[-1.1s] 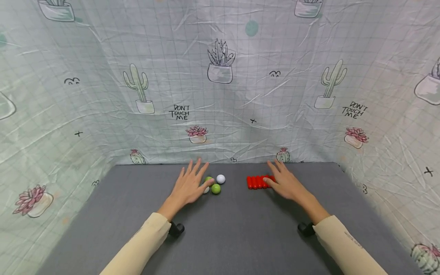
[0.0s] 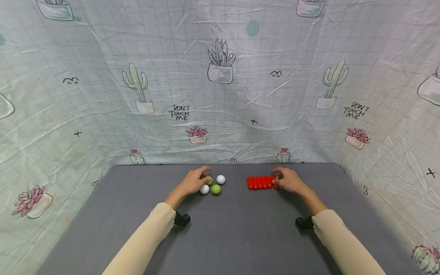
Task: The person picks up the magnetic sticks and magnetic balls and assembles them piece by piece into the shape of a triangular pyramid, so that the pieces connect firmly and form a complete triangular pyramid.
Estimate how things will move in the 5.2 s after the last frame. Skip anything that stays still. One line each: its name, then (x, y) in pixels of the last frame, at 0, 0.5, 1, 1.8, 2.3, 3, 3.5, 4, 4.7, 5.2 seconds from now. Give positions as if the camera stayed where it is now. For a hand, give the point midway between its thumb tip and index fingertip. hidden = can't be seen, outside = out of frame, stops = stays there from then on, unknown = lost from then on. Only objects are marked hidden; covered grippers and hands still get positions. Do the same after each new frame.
green magnetic ball: (209, 182) (208, 180) (205, 179) (201, 185) (206, 198) (209, 207) (211, 211) (215, 213) stops
red magnetic stick: (275, 183) (275, 183) (275, 183) (275, 182) (279, 184) (276, 194) (267, 201) (260, 206) (249, 206) (245, 207)
left hand: (210, 175) (210, 177) (205, 175) (201, 182) (204, 195) (209, 205) (212, 210) (215, 212) stops
right hand: (271, 178) (271, 181) (272, 181) (275, 184) (279, 187) (276, 196) (266, 203) (259, 207) (249, 209) (244, 209)

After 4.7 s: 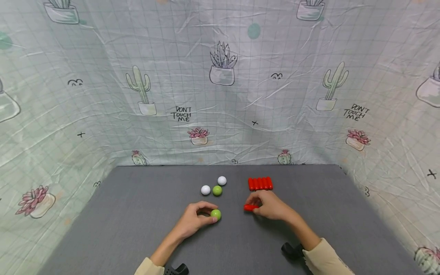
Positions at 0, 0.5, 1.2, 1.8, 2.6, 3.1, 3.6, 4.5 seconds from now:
red magnetic stick: (250, 207) (246, 208) (240, 210) (238, 212) (237, 212) (236, 214) stops
right hand: (250, 209) (245, 210) (240, 211) (238, 213) (235, 214) (234, 215) (235, 214) (238, 213)

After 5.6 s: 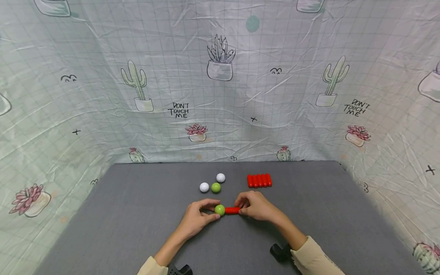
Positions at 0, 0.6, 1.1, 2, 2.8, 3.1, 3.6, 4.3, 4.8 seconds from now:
green magnetic ball: (216, 187) (216, 187) (216, 187) (216, 187) (216, 187) (215, 188) (218, 190) (227, 192) (237, 195)
right hand: (237, 210) (237, 210) (239, 208) (244, 199) (217, 184) (214, 189) (215, 191) (223, 193) (234, 197)

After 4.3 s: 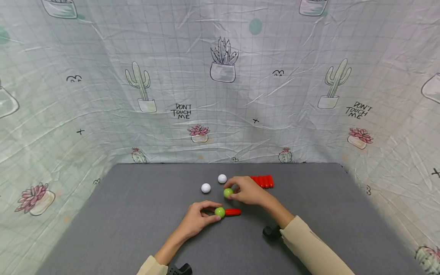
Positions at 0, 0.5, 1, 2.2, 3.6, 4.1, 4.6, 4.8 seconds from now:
green magnetic ball: (228, 193) (238, 196) (243, 202) (245, 209) stops
right hand: (225, 194) (235, 198) (240, 204) (242, 212) (245, 202) (255, 190) (272, 176) (273, 177)

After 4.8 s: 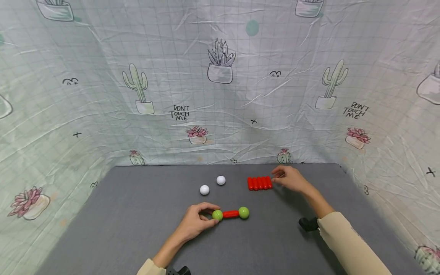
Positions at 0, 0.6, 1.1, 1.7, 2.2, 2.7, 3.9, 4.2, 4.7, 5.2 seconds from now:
red magnetic stick: (269, 183) (270, 182) (270, 183) (274, 182) (265, 184) (248, 191) (237, 201) stops
right hand: (271, 178) (267, 180) (268, 181) (271, 179) (261, 181) (246, 190) (235, 199) (235, 197) (240, 192) (241, 191)

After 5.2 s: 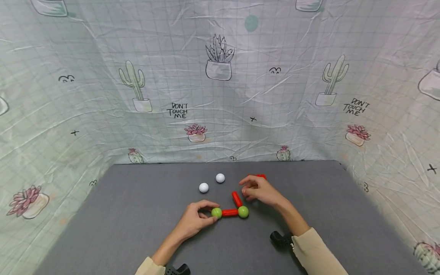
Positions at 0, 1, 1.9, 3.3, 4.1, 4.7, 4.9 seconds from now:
white magnetic ball: (220, 178) (220, 178) (227, 181) (231, 186) (231, 188) stops
right hand: (240, 189) (225, 175) (223, 181) (227, 185) (227, 189) stops

